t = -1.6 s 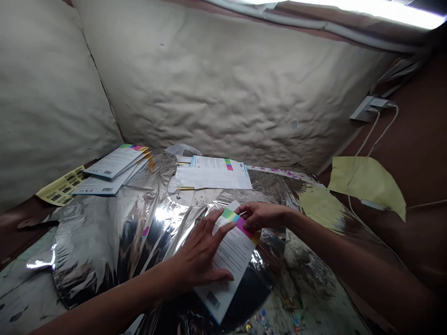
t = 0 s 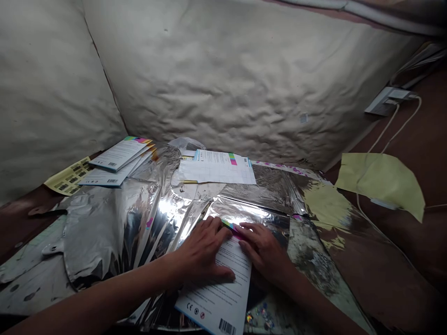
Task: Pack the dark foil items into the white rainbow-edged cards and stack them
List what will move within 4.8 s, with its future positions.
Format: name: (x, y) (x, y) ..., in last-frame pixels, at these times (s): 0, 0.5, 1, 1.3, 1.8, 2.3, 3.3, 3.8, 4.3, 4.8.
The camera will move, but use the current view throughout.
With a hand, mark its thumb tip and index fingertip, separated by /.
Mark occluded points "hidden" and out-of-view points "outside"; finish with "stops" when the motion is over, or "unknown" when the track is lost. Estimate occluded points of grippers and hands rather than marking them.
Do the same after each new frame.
white rainbow-edged card package: (220, 279) (222, 281) (220, 285) (215, 280) (219, 280) (220, 271) (220, 281) (219, 282) (211, 284) (201, 279)
left hand: (231, 279)/(228, 242) (232, 280)/(231, 234) (233, 280)/(227, 241) (229, 280)/(228, 239) (226, 264)/(223, 233) (228, 251)/(226, 209) (227, 238)/(225, 241) (225, 235)/(223, 235) (226, 242)/(226, 243) (220, 233)/(219, 225)
right hand: (241, 242)/(234, 227) (238, 256)/(231, 234) (234, 249)/(235, 244) (234, 242)/(233, 243) (233, 244)/(231, 240) (237, 237)/(232, 237) (238, 232)/(235, 232) (261, 217)/(263, 202) (236, 236)/(220, 220) (230, 219)/(220, 217)

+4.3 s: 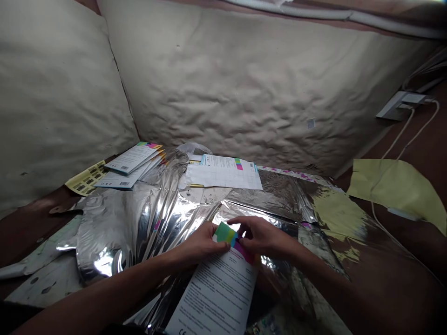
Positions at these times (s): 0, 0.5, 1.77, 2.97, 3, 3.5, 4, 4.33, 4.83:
white rainbow-edged card package: (218, 287) (217, 276) (201, 193) (127, 152) (127, 153) (126, 151) (126, 157) (120, 161) (120, 161)
dark silver foil balloon: (173, 236) (173, 236) (173, 236) (165, 222) (166, 220) (146, 222) (179, 258) (238, 243) (258, 235)
left hand: (233, 247)/(232, 248) (227, 238)/(225, 229) (193, 187)/(193, 176) (132, 168)/(131, 150) (131, 168)/(130, 149) (130, 165)/(124, 148) (133, 168)/(128, 152) (183, 318)/(212, 256) (222, 203)/(234, 191)
right hand: (243, 241)/(226, 224) (237, 224)/(227, 221) (258, 195)/(255, 189) (169, 168)/(173, 169) (167, 167)/(171, 166) (167, 162)/(161, 162) (263, 205)/(262, 202) (312, 200)/(293, 203) unknown

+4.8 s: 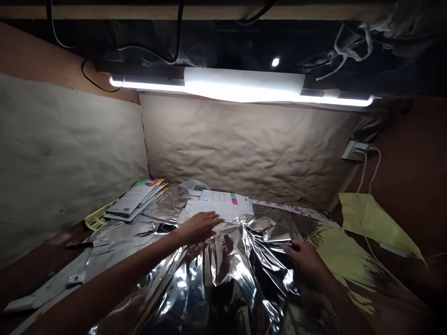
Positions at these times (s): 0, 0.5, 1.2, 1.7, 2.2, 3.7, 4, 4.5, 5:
dark silver foil balloon: (243, 269) (257, 266) (245, 275) (235, 281) (261, 258) (276, 284) (267, 292) (247, 279) (233, 293)
left hand: (214, 237)/(226, 225) (225, 210)/(225, 196) outside/(214, 284) outside/(207, 291) (258, 324)/(279, 291) unknown

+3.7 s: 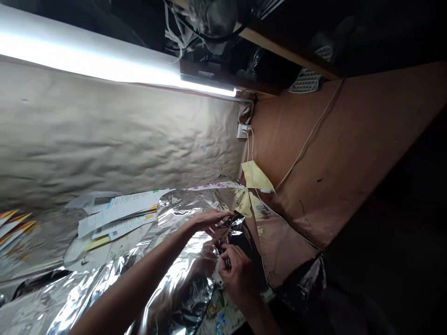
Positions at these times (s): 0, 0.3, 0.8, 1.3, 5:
dark silver foil balloon: (192, 261) (184, 273) (163, 275) (154, 296) (167, 293)
right hand: (226, 259)/(223, 264) (209, 261)/(204, 261) (228, 234)/(229, 218) (188, 284)/(183, 259) (194, 284)/(202, 287)

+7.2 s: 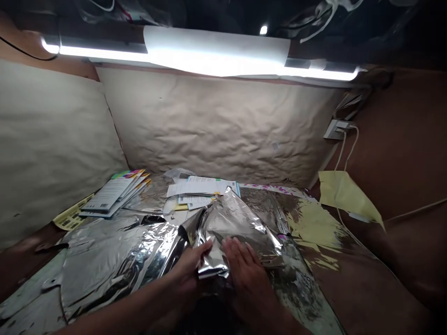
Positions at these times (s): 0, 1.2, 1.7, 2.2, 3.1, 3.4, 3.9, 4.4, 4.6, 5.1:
dark silver foil balloon: (234, 237) (245, 281) (241, 264) (244, 287) (243, 280) (246, 277) (235, 277) (241, 278) (247, 280) (240, 276)
left hand: (215, 240)/(215, 248) (220, 304)/(237, 290) (221, 261)/(223, 252) (212, 296)/(236, 285) (216, 266)/(208, 273) (218, 263)/(208, 269) (210, 248)/(208, 253) (234, 283)/(238, 256) (238, 292)/(236, 255) (232, 292)/(231, 250)
right hand: (221, 285)/(221, 244) (269, 282)/(266, 279) (273, 287)/(262, 269) (269, 331)/(255, 310) (271, 264)/(266, 276) (280, 278)/(276, 275) (284, 284)/(281, 276) (286, 286)/(279, 266) (283, 279)/(283, 259) (249, 293)/(248, 261)

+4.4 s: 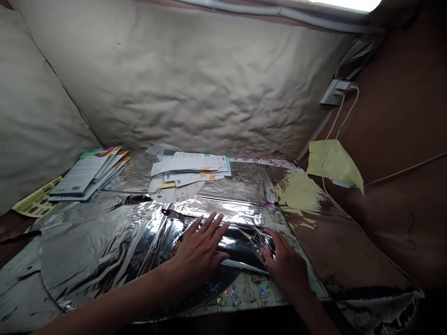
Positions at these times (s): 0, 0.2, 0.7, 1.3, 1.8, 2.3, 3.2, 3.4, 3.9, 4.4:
dark silver foil balloon: (230, 245) (235, 247) (229, 243) (223, 261) (210, 268) (208, 266) (214, 252) (220, 274) (221, 249) (220, 242)
left hand: (224, 251)/(227, 227) (227, 257)/(225, 226) (222, 258)/(221, 222) (208, 238)/(220, 222) (207, 238)/(222, 233) outside/(204, 274) (199, 278)/(211, 251) (198, 333)/(215, 274) (205, 256)/(208, 251) (204, 243)/(201, 221)
right hand: (271, 247)/(266, 232) (269, 243)/(269, 226) (237, 256)/(237, 230) (244, 306)/(235, 281) (240, 293)/(221, 283) (229, 295)/(214, 287) (226, 264)/(229, 234) (242, 310)/(236, 267) (236, 248)/(234, 256) (231, 237)/(238, 226)

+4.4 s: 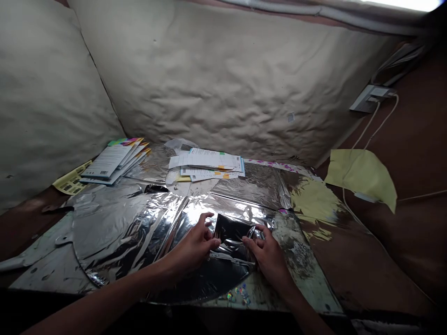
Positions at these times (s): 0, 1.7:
dark silver foil balloon: (234, 239) (293, 245)
left hand: (219, 238)/(216, 216) (215, 203)/(224, 184)
right hand: (245, 235)/(252, 226) (306, 233)/(302, 227)

